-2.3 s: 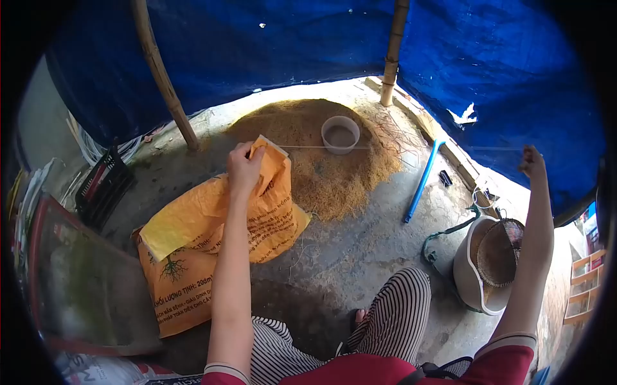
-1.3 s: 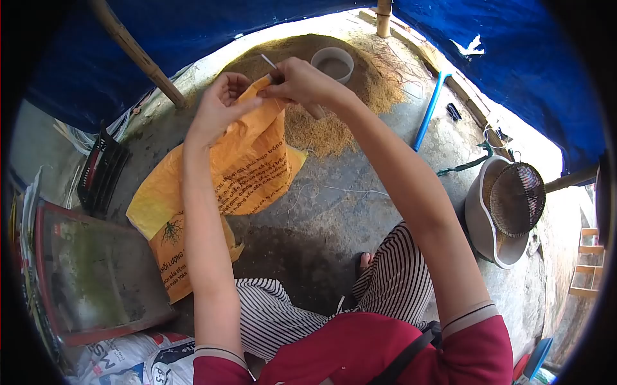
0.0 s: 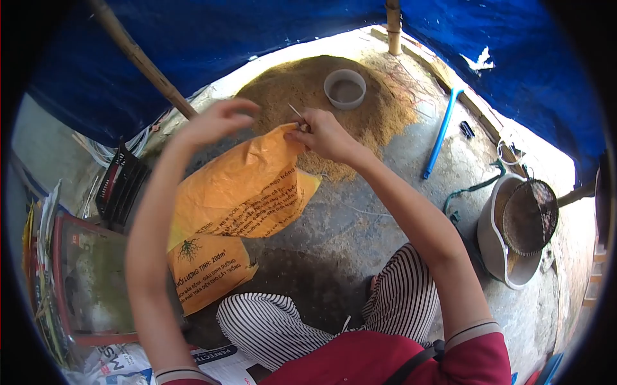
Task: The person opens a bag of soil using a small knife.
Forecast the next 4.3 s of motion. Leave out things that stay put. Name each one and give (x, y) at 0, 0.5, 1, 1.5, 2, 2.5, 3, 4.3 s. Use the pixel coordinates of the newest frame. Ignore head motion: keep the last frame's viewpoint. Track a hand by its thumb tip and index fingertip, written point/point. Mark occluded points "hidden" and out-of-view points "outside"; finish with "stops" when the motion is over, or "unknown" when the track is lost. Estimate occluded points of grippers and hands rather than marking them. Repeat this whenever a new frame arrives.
orange soil bag: (246, 193) (243, 193) (242, 187) (241, 192) (234, 186) (221, 192) (225, 200) (230, 189)
small knife: (303, 122) (307, 132) (313, 127) (314, 125) (309, 128) (308, 117) (309, 121) (278, 153)
left hand: (252, 122)/(256, 108) (274, 138)/(278, 137) (264, 107)/(265, 107) (278, 122)/(269, 106) (236, 153)/(223, 143) (211, 161)/(203, 160) (245, 144)/(241, 127) (252, 130)/(244, 119)
right hand: (289, 135)/(295, 130) (291, 141)/(296, 133) (297, 132)/(295, 124) (296, 128)/(295, 123) (290, 114)/(292, 110) (277, 102)/(281, 107) (283, 110)/(281, 110) (276, 159)/(277, 130)

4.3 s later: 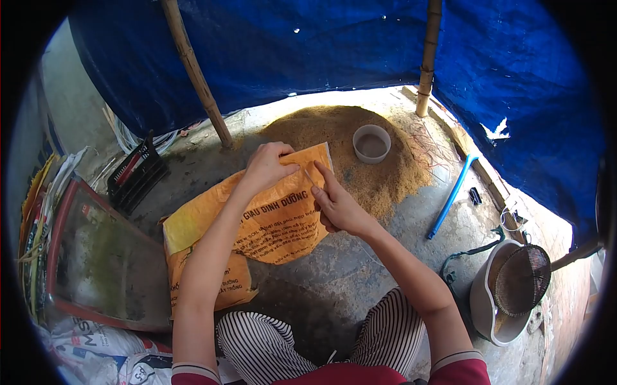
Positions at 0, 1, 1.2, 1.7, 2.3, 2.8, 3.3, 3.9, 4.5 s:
orange soil bag: (265, 214) (264, 212) (264, 212) (269, 218) (265, 221) (269, 229) (266, 230) (255, 216) (264, 220)
left hand: (296, 167)/(290, 155) (293, 162)/(292, 157) (296, 162)/(294, 156) (296, 165)/(300, 158) (294, 163)/(299, 156) (300, 170)/(307, 162) (297, 181)/(285, 173) (243, 190)/(239, 180) (286, 188)/(286, 169)
right hand: (315, 197)/(318, 172) (320, 180)/(309, 177) (322, 178)/(306, 179) (314, 182)/(307, 190) (309, 179)/(307, 192) (311, 173)/(304, 189) (303, 189)/(305, 197) (309, 185)/(310, 194) (309, 189)/(308, 193)

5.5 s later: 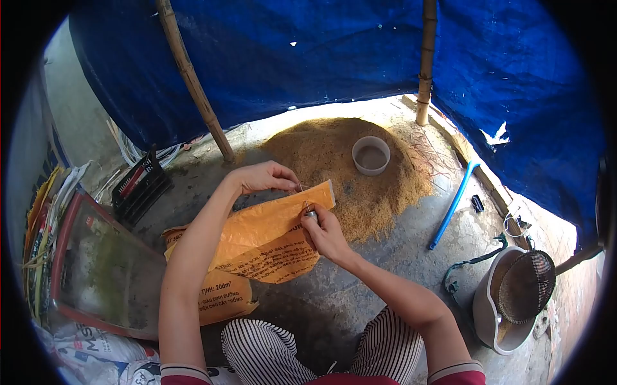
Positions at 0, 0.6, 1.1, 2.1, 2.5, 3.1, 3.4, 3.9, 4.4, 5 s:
orange soil bag: (265, 236) (262, 236) (264, 234) (266, 233) (263, 234) (263, 234) (264, 232) (261, 234) (265, 238) (242, 229)
small knife: (311, 216) (309, 214) (309, 213) (311, 214) (311, 212) (311, 211) (312, 209) (310, 209) (313, 205) (308, 198)
white string: (303, 187) (298, 182) (296, 182) (297, 183) (291, 178) (295, 183) (292, 178) (293, 178) (291, 175) hidden
left hand: (295, 188)/(300, 188) (289, 178)/(290, 176) (285, 178)/(285, 176) (292, 176)/(289, 173) (279, 171)/(277, 172) (283, 180)/(285, 182) (278, 175)/(278, 181) (284, 173)/(276, 167) (297, 194)/(287, 184) (294, 182)/(285, 180)
right hand: (305, 217)/(304, 220) (301, 213)/(301, 219) (301, 213)/(301, 218) (304, 217)/(309, 213) (305, 214)/(310, 212) (304, 212)/(307, 213) (305, 210)/(305, 216) (303, 209)/(302, 214) (304, 207)/(307, 208) (303, 203)/(305, 212)

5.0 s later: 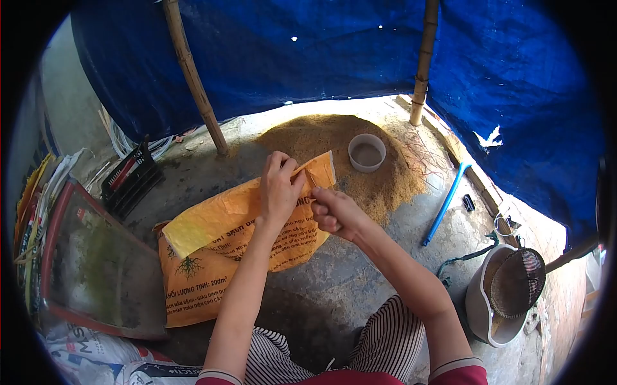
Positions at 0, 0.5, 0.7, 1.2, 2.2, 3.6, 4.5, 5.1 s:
orange soil bag: (249, 219) (250, 220) (252, 220) (249, 218) (263, 220) (263, 220) (257, 225) (265, 226)
small knife: (316, 189) (321, 192) (327, 197) (322, 193) (326, 200) (307, 183) (318, 199) (321, 201)
left hand: (302, 173)/(294, 170) (305, 173)/(298, 170) (306, 172)/(299, 170) (307, 170)/(302, 164) (297, 162)/(292, 168) (290, 168)/(288, 163) (282, 163)/(281, 155) (290, 173)/(289, 165)
right hand: (312, 193)/(313, 203) (320, 194)/(316, 203) (321, 193)/(316, 203) (325, 193)/(319, 200) (320, 202)/(319, 205) (309, 195)/(316, 189) (312, 204)/(319, 196) (321, 211)/(324, 170)

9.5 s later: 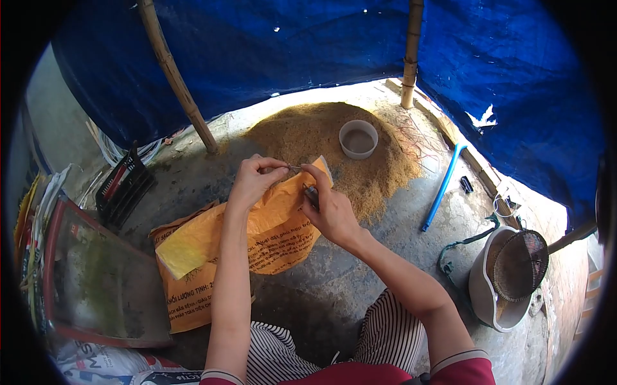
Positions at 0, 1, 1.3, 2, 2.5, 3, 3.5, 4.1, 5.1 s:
white string: (294, 167) (280, 164) (289, 169) (289, 165) (291, 166) (289, 167) (285, 170) (285, 167) (291, 164)
left hand: (286, 171)/(284, 165) (275, 165)/(270, 163) (277, 168)/(274, 163) (279, 165)/(276, 161) (280, 162)/(279, 157) (281, 165)/(280, 159) (281, 173)/(279, 169) (277, 170)/(273, 169) (283, 166)/(282, 163)
right hand: (307, 200)/(309, 167) (306, 198)/(308, 165) (305, 199)/(308, 167) (305, 195)/(307, 163) (305, 199)/(305, 165) (306, 201)/(303, 166) (305, 203)/(297, 165) (303, 198)/(296, 166) (303, 197)/(303, 161)

